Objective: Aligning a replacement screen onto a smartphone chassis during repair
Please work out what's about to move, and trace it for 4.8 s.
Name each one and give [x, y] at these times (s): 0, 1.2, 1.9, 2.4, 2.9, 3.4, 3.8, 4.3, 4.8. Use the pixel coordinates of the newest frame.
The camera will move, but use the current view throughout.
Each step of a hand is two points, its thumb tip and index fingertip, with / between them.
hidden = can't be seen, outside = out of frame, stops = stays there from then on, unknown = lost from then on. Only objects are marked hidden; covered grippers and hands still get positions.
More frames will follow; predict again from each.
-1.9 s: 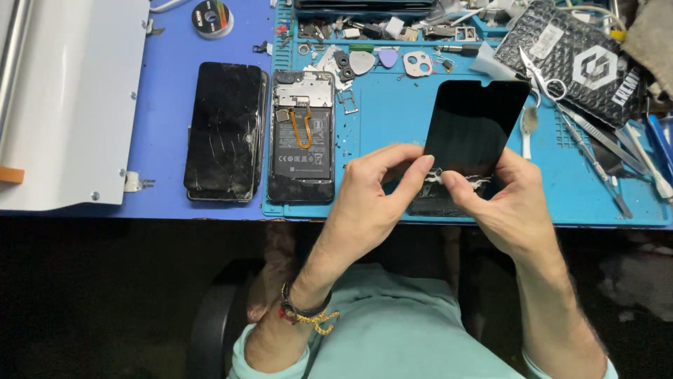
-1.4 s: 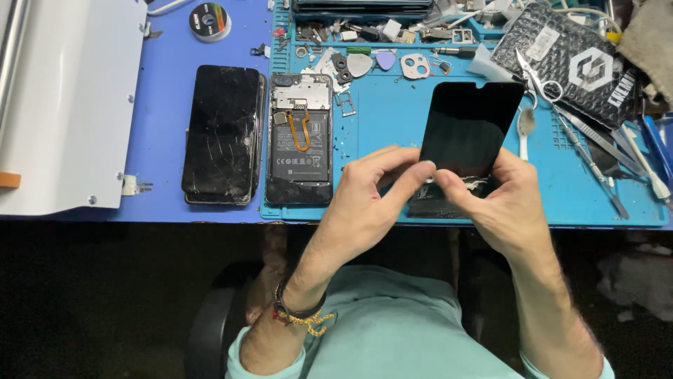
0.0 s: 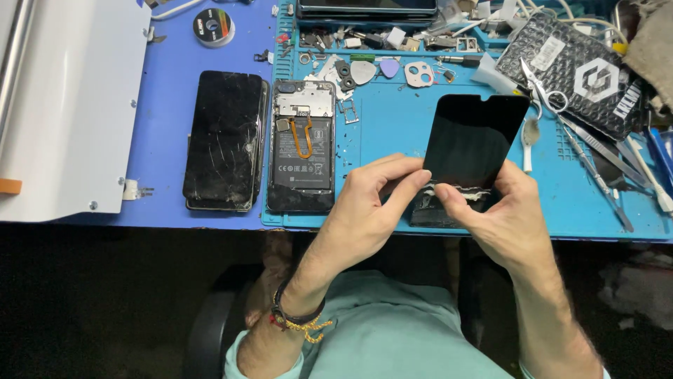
left hand: [427, 175]/[428, 187] [430, 180]/[433, 188] [423, 171]/[430, 184] [426, 184]/[438, 179] [427, 184]/[444, 173] [429, 178]/[432, 179] [430, 184]/[437, 179] [434, 185]/[445, 175] [435, 175]/[434, 185]
right hand: [441, 188]/[451, 172] [440, 186]/[452, 170] [442, 185]/[454, 169] [445, 185]/[456, 176] [447, 187]/[452, 173] [449, 186]/[456, 172] [450, 187]/[457, 173] [458, 184]/[456, 171] [451, 190]/[454, 168]

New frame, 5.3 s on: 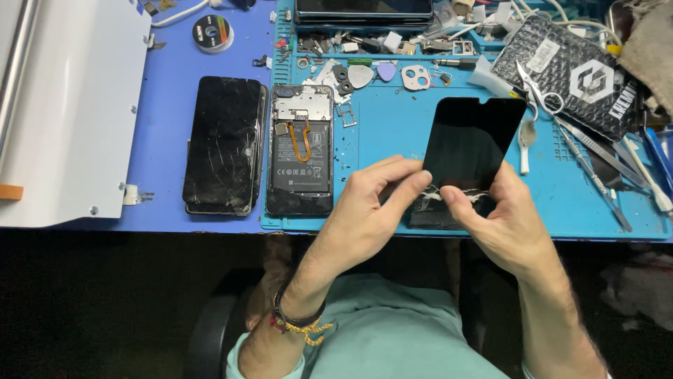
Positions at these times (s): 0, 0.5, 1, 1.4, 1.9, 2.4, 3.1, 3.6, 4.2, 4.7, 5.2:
left hand: [426, 177]/[427, 191] [428, 189]/[439, 175] [431, 183]/[436, 182] [424, 171]/[427, 191] [432, 189]/[441, 174] [431, 190]/[439, 177] [425, 190]/[433, 187] [423, 188]/[443, 170] [423, 187]/[442, 176] [423, 179]/[418, 202] [436, 199]/[448, 176]
right hand: [445, 191]/[450, 169] [450, 182]/[457, 185] [450, 188]/[452, 171] [447, 189]/[450, 171] [444, 188]/[450, 171] [452, 185]/[456, 181] [446, 182]/[450, 180] [441, 189]/[445, 172] [438, 190]/[445, 170] [435, 189]/[447, 179] [443, 200]/[449, 187]

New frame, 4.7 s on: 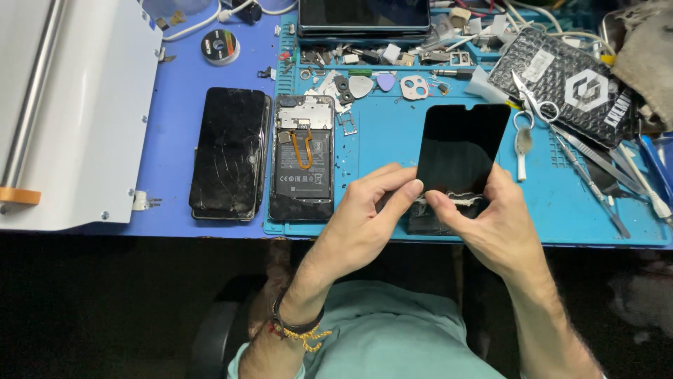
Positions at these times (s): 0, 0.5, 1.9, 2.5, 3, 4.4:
left hand: [419, 185]/[415, 206] [432, 204]/[444, 182] [433, 200]/[441, 189] [432, 199]/[436, 197] [428, 197]/[439, 183] [419, 197]/[439, 180]
right hand: [432, 194]/[444, 184] [441, 205]/[447, 193] [438, 199]/[439, 190] [437, 196]/[440, 190] [445, 200]/[441, 179] [432, 188]/[446, 167]

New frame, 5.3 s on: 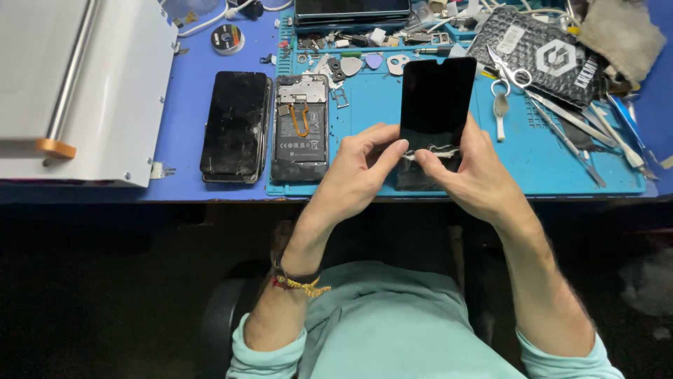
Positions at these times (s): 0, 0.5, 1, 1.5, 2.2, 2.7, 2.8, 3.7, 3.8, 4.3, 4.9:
left hand: [406, 143]/[406, 158] [415, 151]/[426, 136] [414, 154]/[422, 136] [415, 147]/[419, 133] [410, 147]/[415, 139] [412, 140]/[413, 136] [412, 143]/[416, 136] [420, 138]/[419, 130] [414, 129]/[415, 132] [426, 144]/[419, 135] [429, 139]/[419, 133]
right hand: [419, 150]/[426, 119] [418, 148]/[434, 133] [421, 155]/[433, 140] [426, 161]/[434, 138] [427, 146]/[427, 138] [434, 149]/[435, 141] [435, 145]/[431, 139] [431, 147]/[432, 142] [433, 152]/[428, 137] [431, 144]/[432, 150] [452, 135]/[432, 149]

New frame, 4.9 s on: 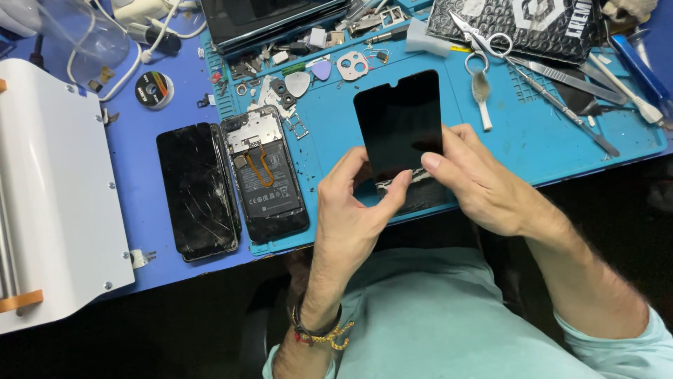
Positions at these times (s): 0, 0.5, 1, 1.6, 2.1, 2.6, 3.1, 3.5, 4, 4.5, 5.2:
left hand: [405, 173]/[393, 168] [401, 165]/[395, 163] [414, 176]/[404, 159] [416, 167]/[415, 154] [418, 172]/[409, 152] [422, 170]/[416, 154] [416, 159]/[413, 149] [425, 171]/[415, 154] [428, 171]/[415, 153] [419, 159]/[415, 154] [409, 163]/[399, 169]
right hand: [431, 155]/[415, 164] [422, 178]/[421, 175] [428, 158]/[412, 152] [434, 170]/[421, 159] [429, 159]/[440, 156] [436, 167]/[428, 156] [440, 163]/[447, 162] [443, 159]/[445, 158] [444, 172]/[441, 167] [442, 172]/[440, 166] [435, 169]/[445, 166]

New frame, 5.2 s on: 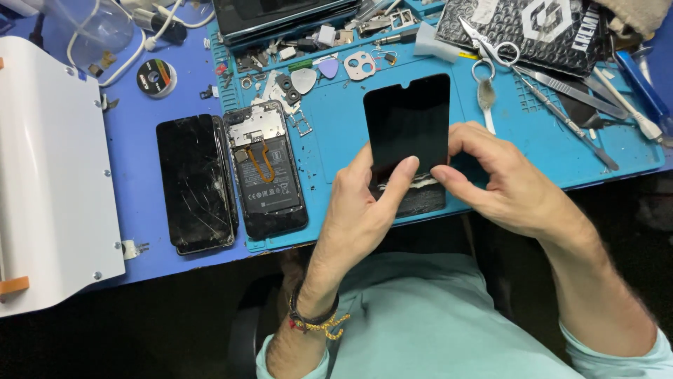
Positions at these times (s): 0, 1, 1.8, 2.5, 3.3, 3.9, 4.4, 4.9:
left hand: [412, 164]/[400, 169] [416, 177]/[413, 159] [417, 179]/[414, 158] [417, 176]/[412, 157] [426, 174]/[415, 152] [425, 172]/[418, 160] [424, 174]/[415, 152] [425, 178]/[419, 157]
right hand: [437, 171]/[446, 169] [436, 177]/[424, 164] [442, 165]/[447, 165] [442, 172]/[438, 164] [448, 169]/[444, 165] [440, 180]/[442, 170] [442, 171]/[449, 164] [447, 168]/[444, 167]

